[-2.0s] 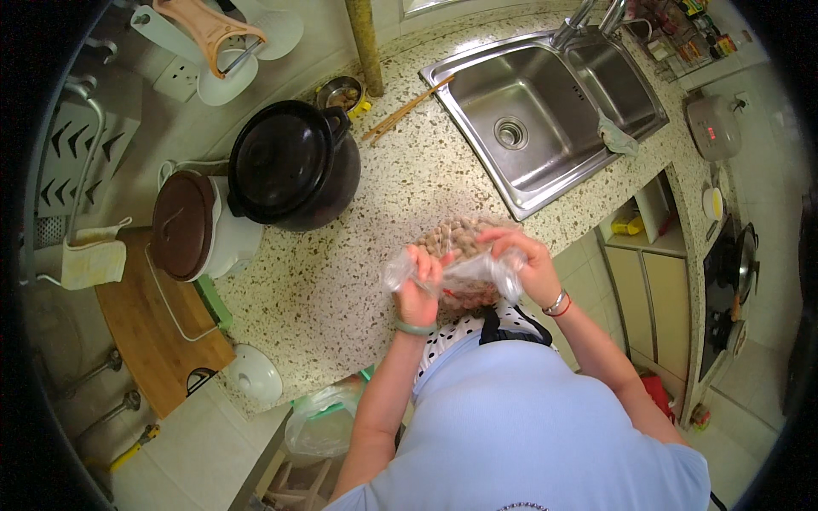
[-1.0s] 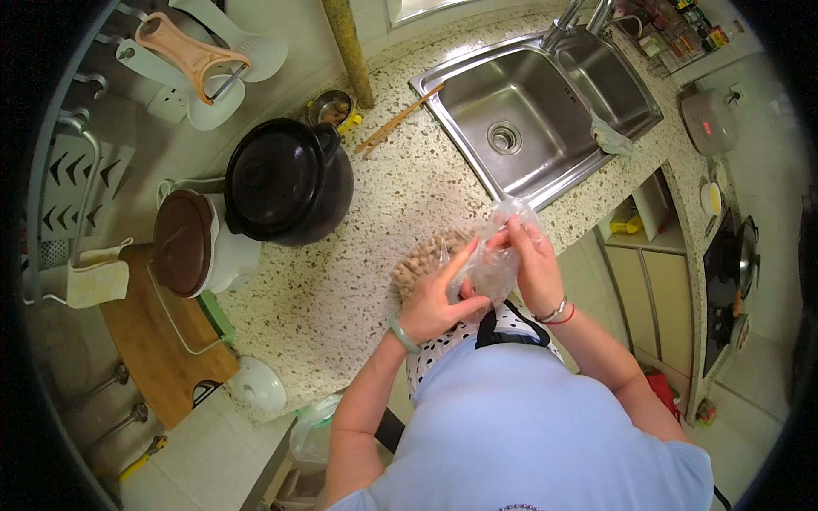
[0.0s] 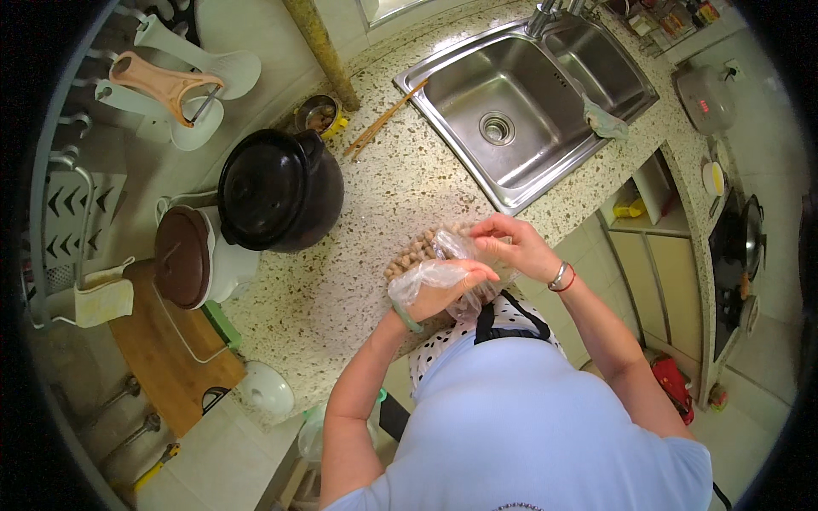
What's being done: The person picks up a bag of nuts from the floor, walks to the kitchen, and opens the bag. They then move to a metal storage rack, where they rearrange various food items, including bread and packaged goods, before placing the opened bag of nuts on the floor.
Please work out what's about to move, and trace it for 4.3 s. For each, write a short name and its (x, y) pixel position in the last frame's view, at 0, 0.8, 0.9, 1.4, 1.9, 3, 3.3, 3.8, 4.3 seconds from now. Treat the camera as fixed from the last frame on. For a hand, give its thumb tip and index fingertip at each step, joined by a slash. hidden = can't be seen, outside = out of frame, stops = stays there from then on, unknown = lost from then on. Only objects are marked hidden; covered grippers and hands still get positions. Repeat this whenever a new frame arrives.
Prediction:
clear plastic bag of peanuts: (445, 264) (454, 260) (456, 255) (454, 263) (437, 266) (429, 265) stops
left hand: (486, 279)/(492, 281) (450, 254)/(457, 250) (457, 260)/(459, 252) (462, 283)/(454, 274) (445, 269)/(440, 254) (440, 261)/(437, 244) (445, 269)/(441, 246) (438, 261)/(433, 247) (449, 280)/(457, 265)
right hand: (478, 245)/(472, 236) (501, 268)/(497, 268) (502, 268)/(497, 265) (463, 248)/(442, 243) (464, 261)/(449, 255) (451, 256)/(443, 248) (460, 253)/(458, 248) (458, 255)/(452, 246) (476, 235)/(477, 222)

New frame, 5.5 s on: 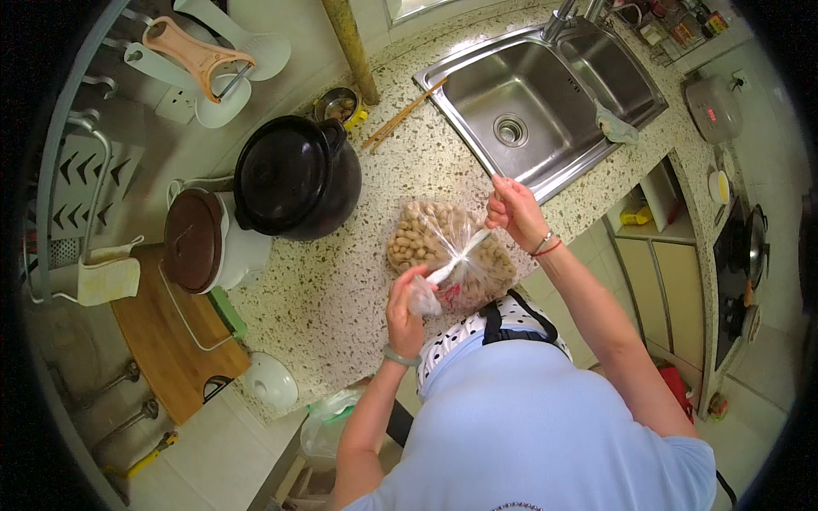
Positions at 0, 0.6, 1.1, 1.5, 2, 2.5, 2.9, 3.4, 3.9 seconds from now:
left hand: (417, 288)/(434, 288) (468, 248)/(472, 238) (445, 247)/(458, 238) (458, 262)/(459, 247) (450, 269)/(455, 262) (446, 270)/(452, 263) (439, 262)/(444, 252) (444, 274)/(451, 262) (438, 289)/(439, 280)
right hand: (496, 174)/(502, 193) (466, 246)/(457, 228) (498, 220)/(496, 218) (505, 251)/(504, 252) (453, 248)/(447, 242) (450, 250)/(444, 244) (454, 256)/(441, 248) (465, 261)/(468, 254) (480, 253)/(483, 247)

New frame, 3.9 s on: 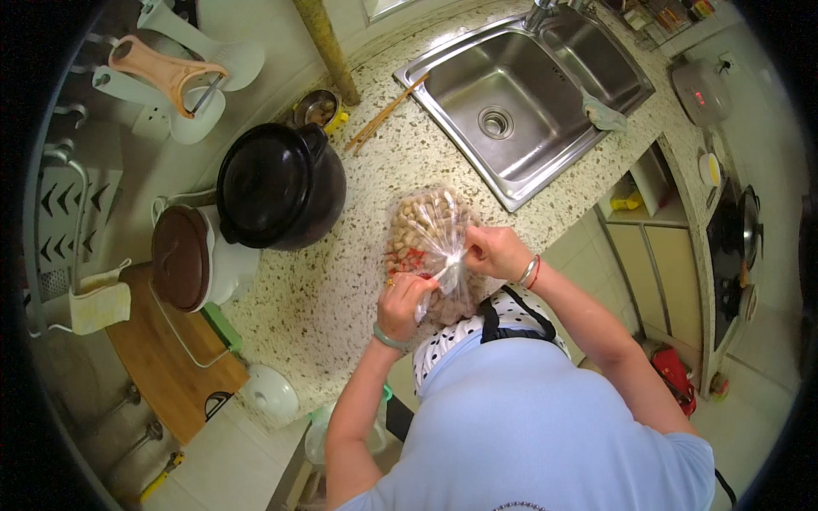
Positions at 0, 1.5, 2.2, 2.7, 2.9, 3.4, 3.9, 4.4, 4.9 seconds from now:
clear plastic bag of peanuts: (433, 255) (612, 366) (630, 385) (635, 398) (627, 398) (621, 384) (596, 355) (575, 337) (582, 343)
left hand: (432, 290)/(433, 282) (603, 319)/(604, 336) (635, 356)/(628, 364) (631, 397)/(639, 401) (624, 395)/(628, 399) (616, 387)/(619, 384) (593, 358)/(595, 355) (571, 341)/(571, 339) (634, 390)/(636, 390)
right hand: (473, 251)/(475, 245) (617, 400)/(621, 400) (633, 408)/(635, 408) (630, 406)/(629, 406) (626, 406)/(625, 406) (618, 396)/(618, 395) (626, 389)/(626, 389) (632, 389)/(633, 390) (636, 398)/(635, 399)

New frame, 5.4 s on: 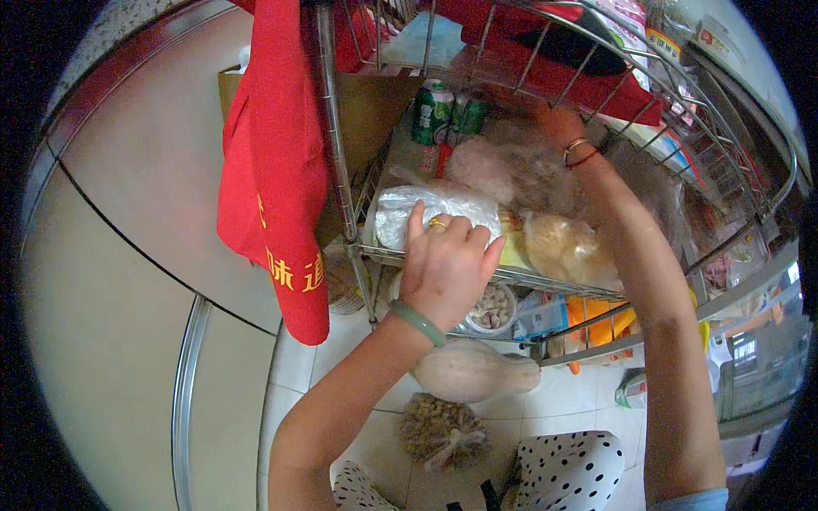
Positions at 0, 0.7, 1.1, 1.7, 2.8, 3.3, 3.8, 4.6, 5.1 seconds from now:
zip pouch of dried food labelled 'best': hidden hidden hidden hidden (559, 175) (668, 246) (603, 310) (569, 356) (582, 380)
crumpled clear plastic bag with white and beige contents: (511, 169) (507, 172) (506, 171) (528, 168) (517, 221) (524, 214) (547, 204) stops
left hand: (494, 243)/(481, 245) (485, 248)/(476, 248) (485, 248)/(473, 250) (501, 245)/(481, 149) (479, 241)/(492, 219) (496, 253)/(497, 200) (588, 379)/(570, 301) (554, 393)/(547, 363) (567, 396)/(571, 325)
right hand: (521, 110)/(526, 102) (503, 141)/(499, 115) (555, 177)/(559, 158) (544, 213)/(542, 199) (595, 172)/(591, 155) (699, 280)/(698, 268) (643, 309)/(624, 310) (588, 377)/(584, 349) (588, 401)/(595, 366)

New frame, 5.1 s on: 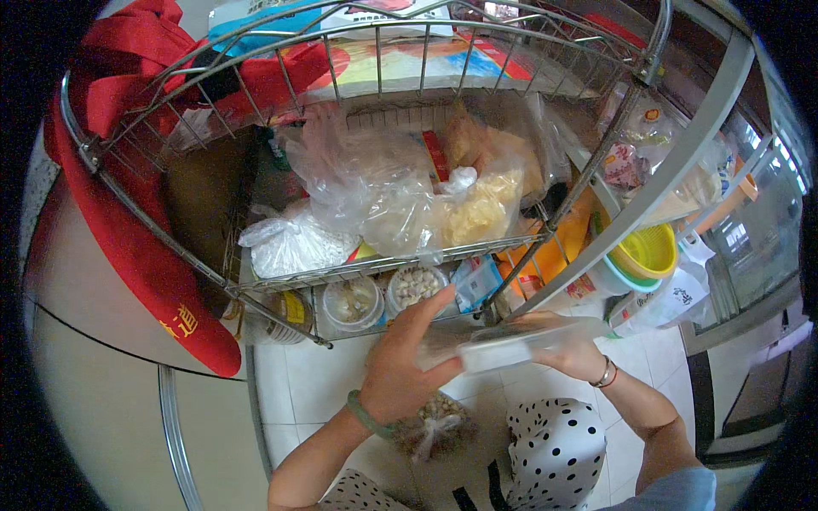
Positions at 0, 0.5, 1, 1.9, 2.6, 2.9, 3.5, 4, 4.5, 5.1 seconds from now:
zip pouch of dried food labelled 'best': (498, 341) (579, 280) (514, 323) (512, 339) stops
crumpled clear plastic bag with white and beige contents: (371, 183) (371, 183) (371, 183) (371, 183) (379, 198) (392, 185) (381, 247) (386, 301) (383, 399) (338, 367)
left hand: (473, 364)/(448, 291) (484, 332)/(490, 279) (451, 238)/(474, 211) (383, 199)/(362, 150) (459, 287)/(480, 268) (397, 269)/(392, 247) (354, 286)/(359, 244) (330, 314)/(375, 276) (381, 414)/(334, 346) (337, 393)/(336, 367)
right hand: (520, 359)/(519, 319) (572, 320)/(584, 285) (522, 336)/(524, 318) (543, 338)/(549, 324) (401, 169)/(414, 139) (445, 115)/(446, 113) (480, 138)/(460, 142) (459, 210)/(456, 200) (389, 403)/(378, 398) (316, 288)/(315, 277)

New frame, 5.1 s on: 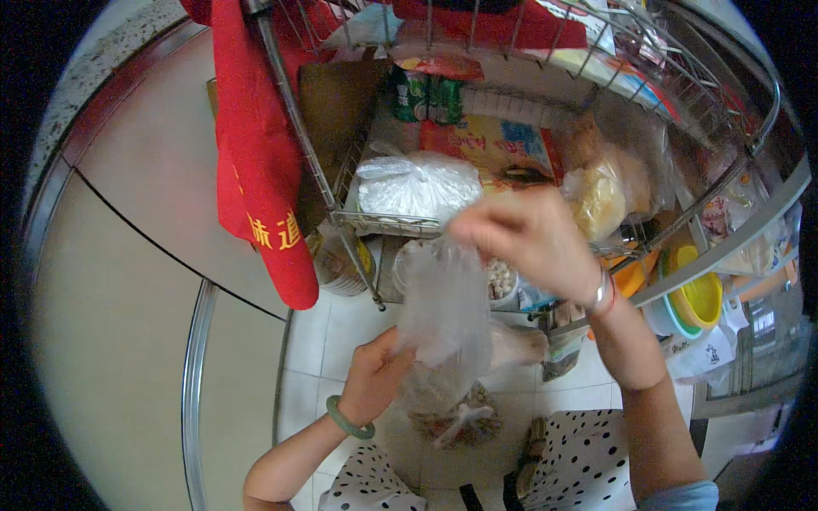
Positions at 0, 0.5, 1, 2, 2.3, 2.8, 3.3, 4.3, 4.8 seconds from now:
crumpled clear plastic bag with white and beige contents: (445, 326) (440, 308) (432, 339) (379, 359) (381, 336) (379, 345) (382, 346) (365, 338) (365, 338)
left hand: (417, 354)/(424, 328) (402, 364)/(410, 355) (392, 385)/(400, 370) (348, 346)/(355, 339) (349, 338)/(351, 324) (352, 349)/(340, 315) (355, 356)/(346, 324) (455, 351)/(453, 341) (449, 382)/(450, 372)
right hand: (465, 236)/(458, 226) (410, 131)/(417, 127) (410, 127)/(416, 130) (439, 388)/(437, 386) (450, 376)/(441, 376) (462, 368)/(454, 368) (504, 381)/(498, 383) (466, 340)/(457, 327) (521, 319)/(504, 305)

